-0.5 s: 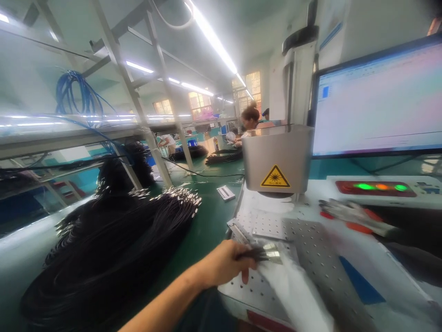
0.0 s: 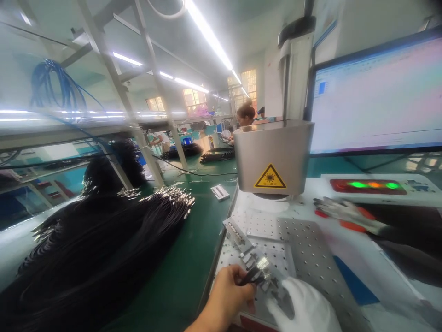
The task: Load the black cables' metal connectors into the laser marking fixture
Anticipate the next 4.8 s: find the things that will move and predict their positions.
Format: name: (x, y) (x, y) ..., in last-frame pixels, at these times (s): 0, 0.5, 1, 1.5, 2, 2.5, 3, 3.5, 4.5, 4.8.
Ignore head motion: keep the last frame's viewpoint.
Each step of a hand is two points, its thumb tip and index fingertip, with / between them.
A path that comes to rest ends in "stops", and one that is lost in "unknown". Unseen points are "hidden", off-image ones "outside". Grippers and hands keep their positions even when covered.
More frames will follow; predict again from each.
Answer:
bunch of black cables with metal connectors: (254, 273) (255, 275) (265, 282) (263, 280) (263, 278) (255, 269) (259, 275) (258, 276) (255, 270) (255, 272)
left hand: (252, 289)/(247, 284) (258, 290)/(254, 290) (260, 295)/(257, 298) (266, 292)/(258, 296) (265, 296)/(259, 296) (256, 278)/(249, 283) (253, 286)/(249, 292) (256, 290)/(250, 293) (251, 281)/(244, 282) (249, 287)/(245, 285)
right hand: (276, 295)/(282, 282) (275, 295)/(280, 288) (278, 298)/(274, 287) (276, 297)/(270, 285) (273, 296)/(270, 285) (274, 294)/(268, 282) (274, 294)/(269, 283) (278, 293)/(267, 280) stops

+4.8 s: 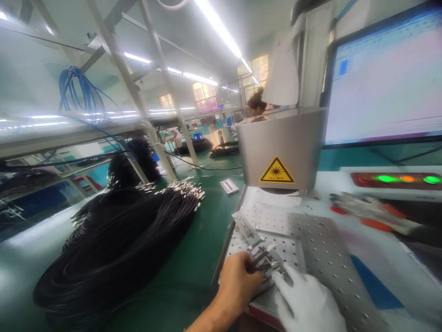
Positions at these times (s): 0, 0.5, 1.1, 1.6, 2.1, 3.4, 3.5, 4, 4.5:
left hand: (257, 279)/(252, 276) (256, 277)/(251, 277) (257, 280)/(252, 279) (260, 280)/(253, 278) (251, 270)/(251, 271) (250, 259)/(249, 258) (249, 264)/(249, 261) (253, 261)/(250, 263) (252, 254)/(249, 258)
right hand: (285, 290)/(274, 273) (284, 290)/(272, 273) (285, 289)/(272, 272) (282, 290)/(265, 268) (286, 291)/(267, 268) (283, 279)/(263, 262) stops

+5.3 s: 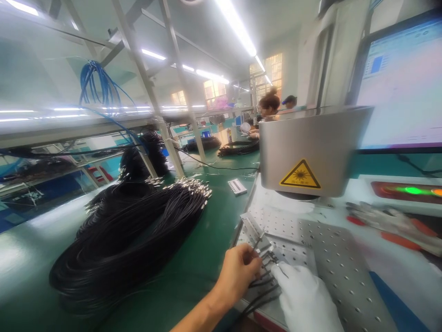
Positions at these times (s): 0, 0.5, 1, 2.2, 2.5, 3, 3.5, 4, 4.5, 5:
left hand: (257, 261)/(256, 263) (254, 268)/(256, 272) (256, 270)/(259, 274) (254, 275)/(260, 266) (261, 269)/(260, 267) (259, 274)/(259, 270) (255, 270)/(261, 270) (286, 317)/(291, 287) (292, 311)/(290, 286) (294, 315)/(293, 289)
right hand: (295, 288)/(272, 272) (295, 288)/(273, 273) (293, 287)/(271, 267) (291, 281)/(268, 264) (291, 283)/(268, 264) (292, 281)/(267, 261) (298, 275)/(272, 257) (319, 279)/(291, 261) (317, 278)/(290, 260) (312, 278)/(289, 261)

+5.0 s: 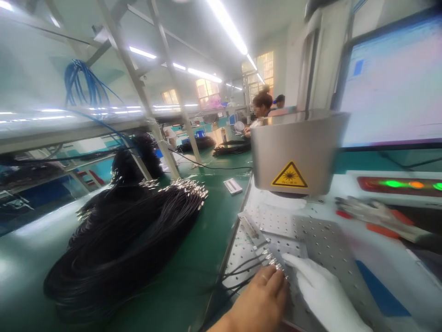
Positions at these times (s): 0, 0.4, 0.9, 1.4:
left hand: (289, 308)/(288, 284) (285, 305)/(280, 274) (282, 293)/(280, 281) (247, 212)/(245, 209)
right hand: (305, 271)/(284, 258) (307, 277)/(285, 258) (293, 279)/(281, 258) unknown

